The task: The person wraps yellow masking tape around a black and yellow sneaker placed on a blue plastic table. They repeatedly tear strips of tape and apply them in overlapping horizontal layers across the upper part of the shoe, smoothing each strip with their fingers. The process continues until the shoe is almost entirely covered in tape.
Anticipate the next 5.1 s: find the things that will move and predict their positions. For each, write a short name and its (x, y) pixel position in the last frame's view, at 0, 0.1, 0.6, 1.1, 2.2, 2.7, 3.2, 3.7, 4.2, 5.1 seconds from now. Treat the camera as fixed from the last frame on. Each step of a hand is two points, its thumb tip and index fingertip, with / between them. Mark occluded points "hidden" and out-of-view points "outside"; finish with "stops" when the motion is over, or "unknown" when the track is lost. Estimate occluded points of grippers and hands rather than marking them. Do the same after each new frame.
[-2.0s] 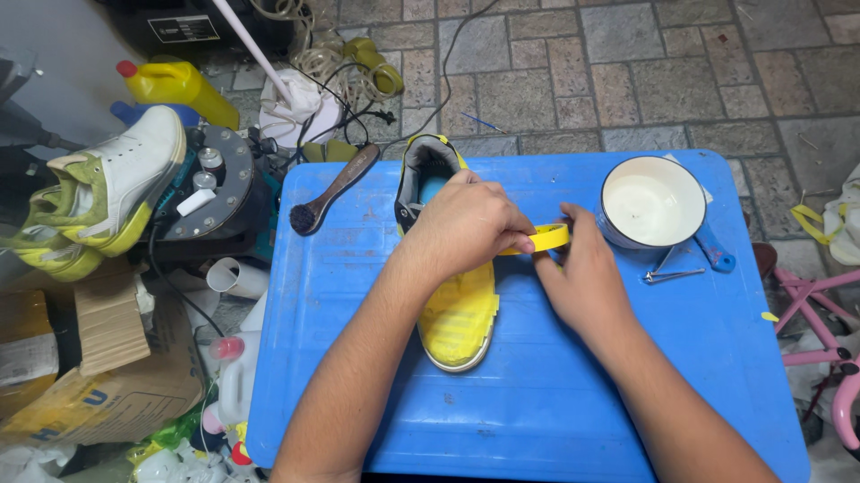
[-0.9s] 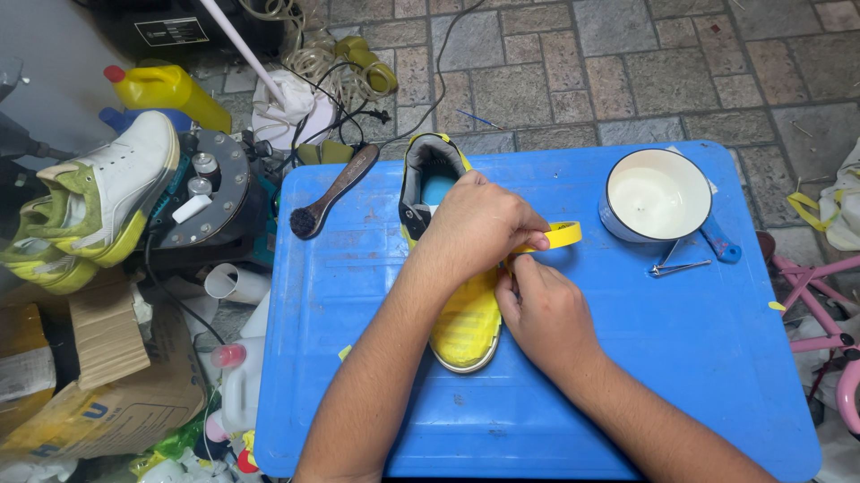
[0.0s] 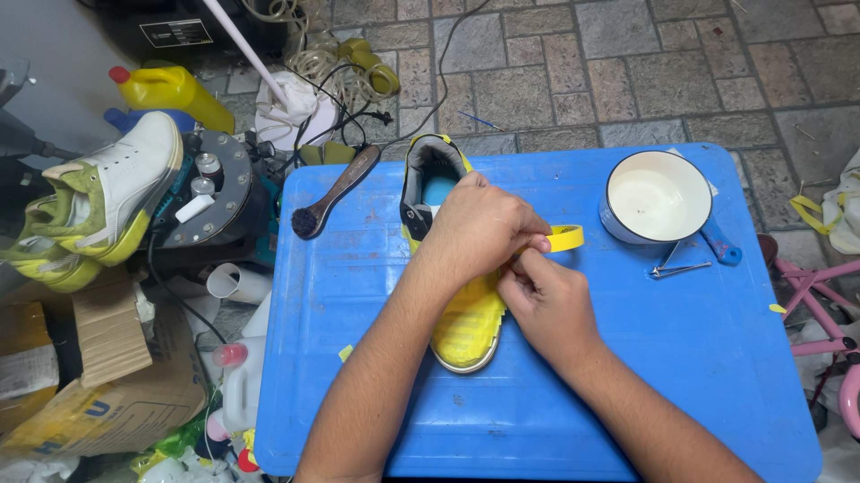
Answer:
yellow masking tape roll: (556, 239) (556, 238) (569, 222) (361, 184) (374, 269) (340, 267) (340, 267) (340, 267) (340, 267) (352, 277)
small yellow cutting blade: (518, 274) (518, 273) (521, 270) (534, 256) (530, 271) stops
left hand: (544, 244)/(543, 236) (545, 243)/(542, 234) (551, 237)/(550, 221) (371, 204)/(362, 197) (388, 237)/(384, 230) (403, 244)/(405, 238) (453, 262)/(409, 244) (411, 244)/(392, 202) (465, 216)/(462, 216) (344, 297)/(346, 272)
right hand: (505, 271)/(516, 273) (505, 269)/(514, 269) (519, 286)/(534, 284) (512, 292)/(527, 266) (491, 297)/(495, 248) (491, 294)/(494, 247) (484, 299)/(471, 268) (475, 306)/(472, 255) (483, 305)/(487, 232) (499, 299)/(509, 239)

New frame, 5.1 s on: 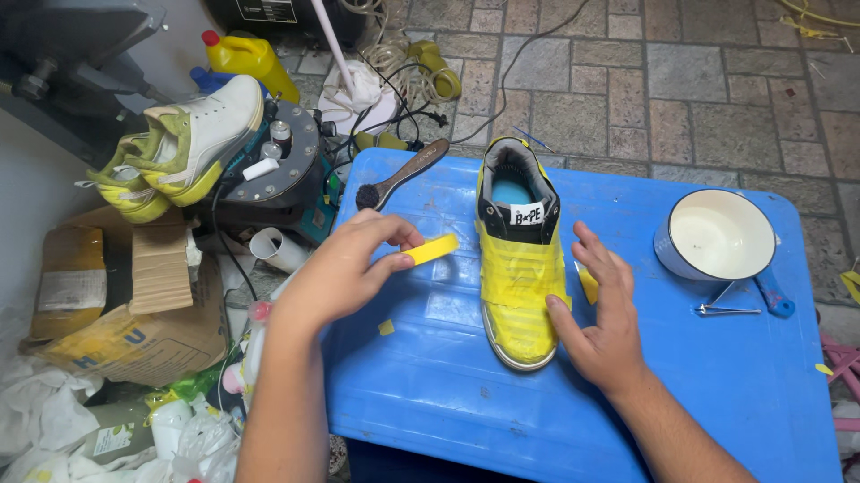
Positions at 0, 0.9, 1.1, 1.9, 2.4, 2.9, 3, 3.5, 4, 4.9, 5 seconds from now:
yellow masking tape roll: (425, 251) (613, 312) (609, 315) (606, 332) (610, 306) (604, 304) (605, 303) (605, 305) (581, 291) (560, 272) (559, 275)
left hand: (411, 269)/(417, 247) (547, 300)/(555, 280) (545, 299)/(549, 261) (550, 305)/(529, 276) (417, 218)/(413, 215) (559, 343)/(543, 272) (550, 318)/(537, 272) (504, 290)/(515, 276) (463, 236)/(430, 218) (461, 221)/(446, 200) (463, 219)/(446, 201)
right hand: (554, 302)/(578, 245) (600, 289)/(604, 283) (599, 291)/(602, 282) (576, 302)/(599, 287) (634, 271)/(619, 264) (622, 275)/(608, 270) (622, 274)/(609, 269) (607, 277)/(606, 269) (597, 279)/(611, 274) (565, 267)/(588, 268) (566, 267)/(587, 270)

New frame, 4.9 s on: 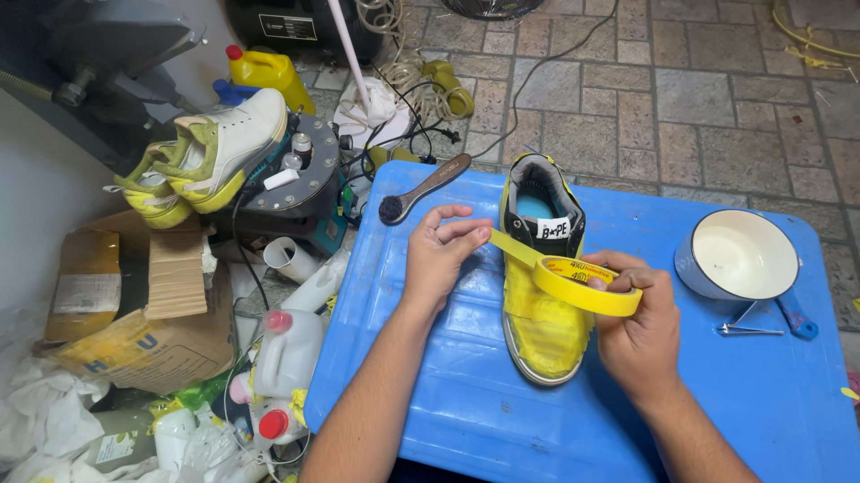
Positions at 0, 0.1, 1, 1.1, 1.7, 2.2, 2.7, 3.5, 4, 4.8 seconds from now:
yellow masking tape roll: (586, 286) (585, 289) (595, 284) (596, 285) (593, 286) (604, 285) (618, 279) (619, 279) (616, 279) (612, 273)
black sneaker covered in yellow tape: (543, 272) (543, 272) (543, 272) (543, 272) (547, 277) (552, 282) (554, 283) (557, 284) (557, 283) (584, 292)
left hand: (484, 232)/(469, 210) (486, 230)/(469, 212) (496, 233)/(491, 227) (496, 236)/(493, 227) (521, 255)/(551, 190) (536, 276)/(557, 218) (545, 276)/(537, 254) (558, 280)/(537, 247) (553, 280)/(541, 247) (577, 272)/(559, 241)
right hand: (593, 281)/(616, 283) (594, 281)/(615, 284) (607, 274)/(622, 277) (608, 275)/(626, 276) (598, 276)/(623, 278) (615, 272)/(633, 276) (631, 267)/(646, 269) (638, 274)/(653, 279) (645, 288)/(657, 276) (644, 292)/(652, 271)

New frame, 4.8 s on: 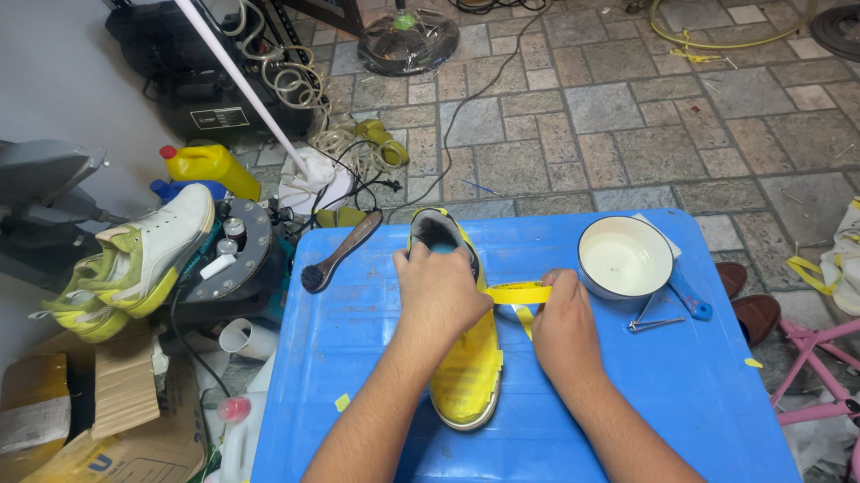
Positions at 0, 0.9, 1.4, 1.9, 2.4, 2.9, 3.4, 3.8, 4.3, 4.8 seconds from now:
yellow masking tape roll: (520, 293) (528, 287) (528, 287) (532, 287) (539, 282) (409, 244) (487, 323) (535, 328) (540, 341) (531, 352)
black sneaker covered in yellow tape: (460, 329) (459, 328) (454, 329) (448, 332) (429, 321) stops
small yellow cutting blade: (523, 318) (526, 319) (516, 334) (500, 308) (500, 311) (506, 315) hidden hidden hidden hidden
left hand: (479, 301)/(460, 276) (519, 304)/(514, 285) (523, 300)/(521, 285) (523, 299)/(519, 288) (525, 293)/(523, 280) (370, 263)/(389, 259) (434, 322)/(455, 321) (472, 336)/(472, 303) (479, 344)/(473, 305) (476, 348)/(467, 324)
right hand: (552, 304)/(552, 283) (531, 330)/(558, 311) (517, 346)/(533, 341) (497, 318)/(506, 316) (500, 323)/(511, 321) (511, 323)/(519, 319) (502, 362)/(502, 307) (519, 321)/(515, 311) (538, 308)/(533, 300) (524, 322)/(520, 312)

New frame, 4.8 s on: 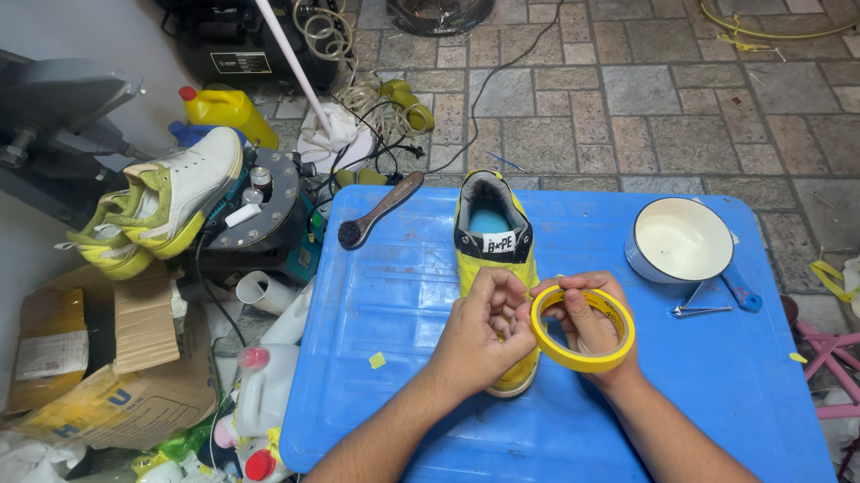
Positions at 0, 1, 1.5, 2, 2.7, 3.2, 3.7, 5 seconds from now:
yellow masking tape roll: (582, 326) (583, 332) (590, 304) (586, 317) (593, 276) (602, 281) (595, 282) (580, 279)
left hand: (528, 316)/(520, 291) (526, 334)/(522, 324) (529, 326)/(504, 283) (522, 309)/(522, 284) (453, 253)/(418, 248) (449, 257)/(419, 253) (442, 246)/(412, 241) (442, 238)/(422, 238)
right hand: (574, 297)/(569, 286) (574, 300)/(570, 290) (590, 276)/(588, 270) (553, 302)/(572, 269) (616, 258)/(605, 249) (628, 257)/(617, 259) (589, 270)/(619, 281) (587, 262)/(605, 278)

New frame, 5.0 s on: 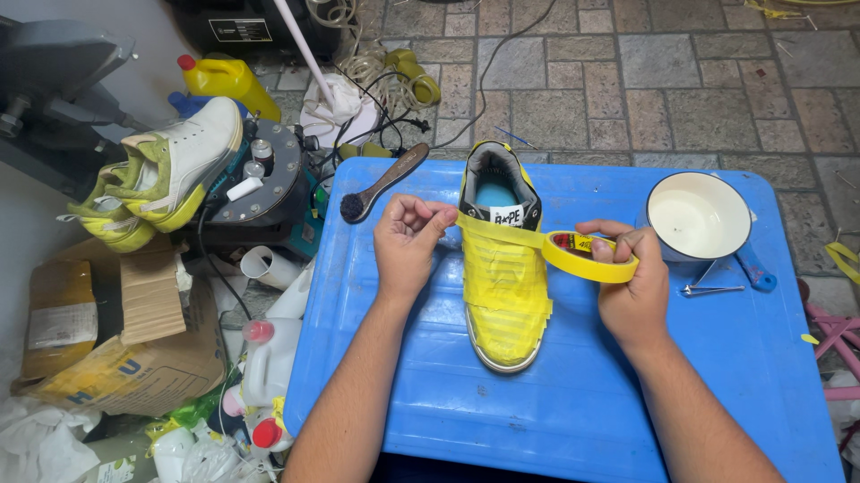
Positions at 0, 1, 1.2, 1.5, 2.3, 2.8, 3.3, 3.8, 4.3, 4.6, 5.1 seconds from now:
yellow masking tape roll: (590, 256) (598, 263) (596, 259) (592, 254) (588, 251) (590, 252) (600, 256) (590, 252) (580, 248) (587, 245) (583, 237)
left hand: (447, 214)/(426, 214) (437, 219)/(411, 220) (444, 217)/(420, 218) (453, 216)/(432, 220) (455, 217)/(460, 204) (506, 230)/(514, 191) (518, 242)/(518, 200) (548, 242)/(524, 209) (566, 251)/(552, 212) (581, 263)/(573, 242) (579, 255)/(577, 232)
right hand: (598, 239)/(616, 256) (607, 244)/(624, 261) (609, 242)/(622, 256) (605, 239)/(620, 254) (594, 238)/(610, 248) (598, 235)/(616, 250) (614, 236)/(630, 253) (599, 237)/(617, 250) (595, 235)/(608, 242) (592, 249)/(609, 230) (593, 280)/(612, 257)

